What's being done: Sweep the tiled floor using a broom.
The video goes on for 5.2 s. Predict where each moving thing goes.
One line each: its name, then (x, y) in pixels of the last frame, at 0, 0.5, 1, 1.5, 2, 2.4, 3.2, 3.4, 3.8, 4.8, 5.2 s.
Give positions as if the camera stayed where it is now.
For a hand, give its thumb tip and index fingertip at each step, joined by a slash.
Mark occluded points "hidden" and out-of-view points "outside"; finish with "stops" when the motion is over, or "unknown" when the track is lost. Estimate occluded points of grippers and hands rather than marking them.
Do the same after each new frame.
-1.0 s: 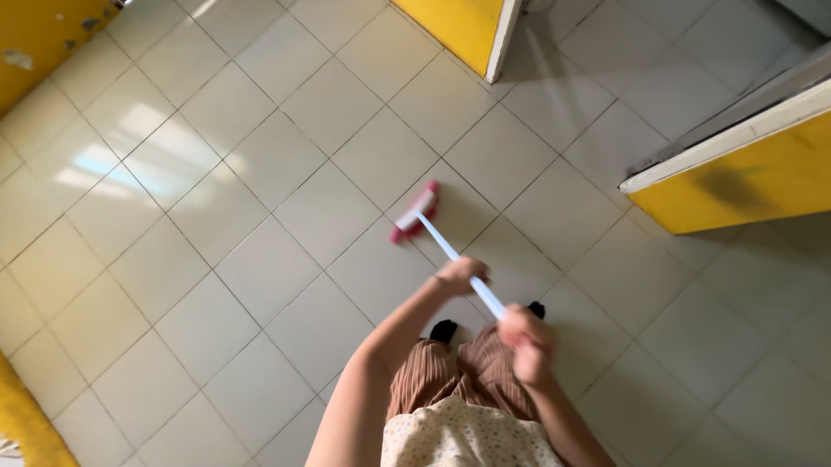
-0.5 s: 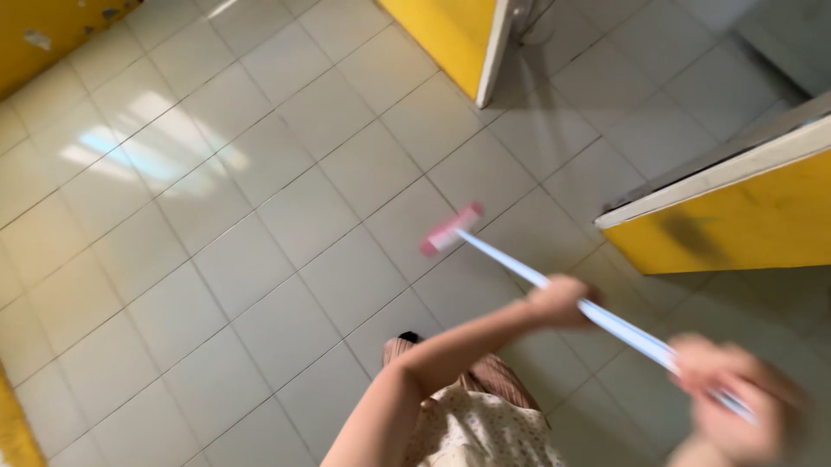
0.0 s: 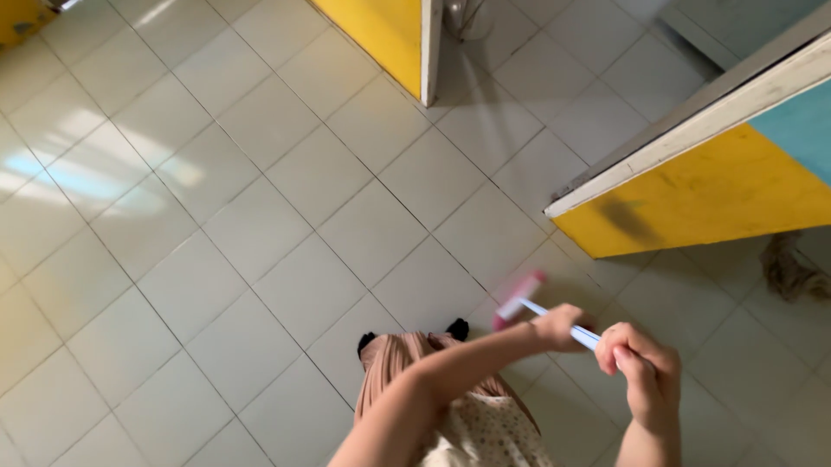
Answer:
pink broom with light blue handle: (538, 309) (437, 250) (569, 324) (634, 323) (565, 248) (551, 237) (545, 242) (549, 241) (550, 239) (526, 254) (596, 325)
left hand: (591, 345)/(590, 338) (472, 280)/(466, 282) (611, 399)/(610, 391) (650, 378)/(648, 372) (597, 297)/(585, 295) (580, 288)/(568, 285) (577, 299)/(568, 293) (578, 297)/(569, 291) (578, 296)/(569, 290) (546, 329)/(549, 324) (596, 432)/(605, 423)
right hand: (621, 349)/(613, 363) (508, 330)/(508, 336) outside (711, 399)/(702, 403) (644, 319)/(639, 324) (615, 307)/(613, 311) (639, 310)/(632, 312) (634, 306)/(627, 307) (635, 308)/(630, 310) (641, 388)/(629, 387) outside

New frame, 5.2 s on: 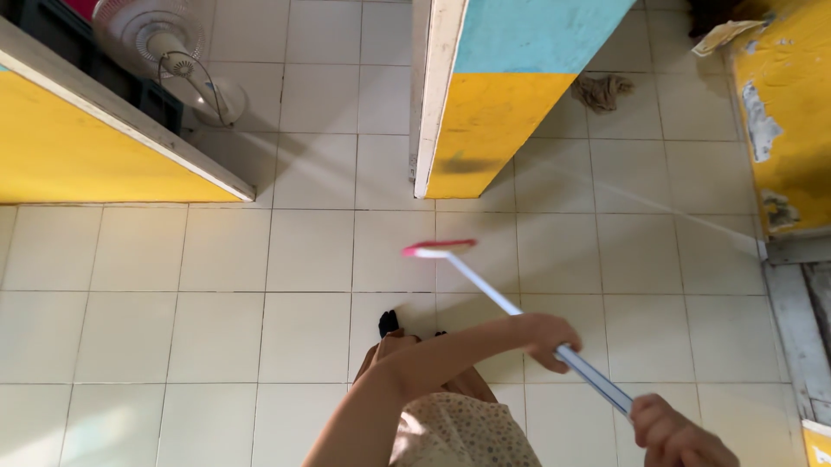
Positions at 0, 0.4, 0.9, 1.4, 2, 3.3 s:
pink broom with light blue handle: (499, 298) (535, 274) (484, 249) (433, 234) (414, 255) (455, 266)
left hand: (563, 370)/(564, 355) (543, 330)/(545, 319) (507, 292)/(499, 287) (463, 268)/(453, 265) (461, 292)/(453, 290) (504, 291)/(501, 286)
right hand: (679, 435)/(666, 455) (549, 361)/(546, 369) (490, 316)/(490, 322) (441, 295)/(444, 298) (468, 345)/(472, 347) (496, 327)/(511, 325)

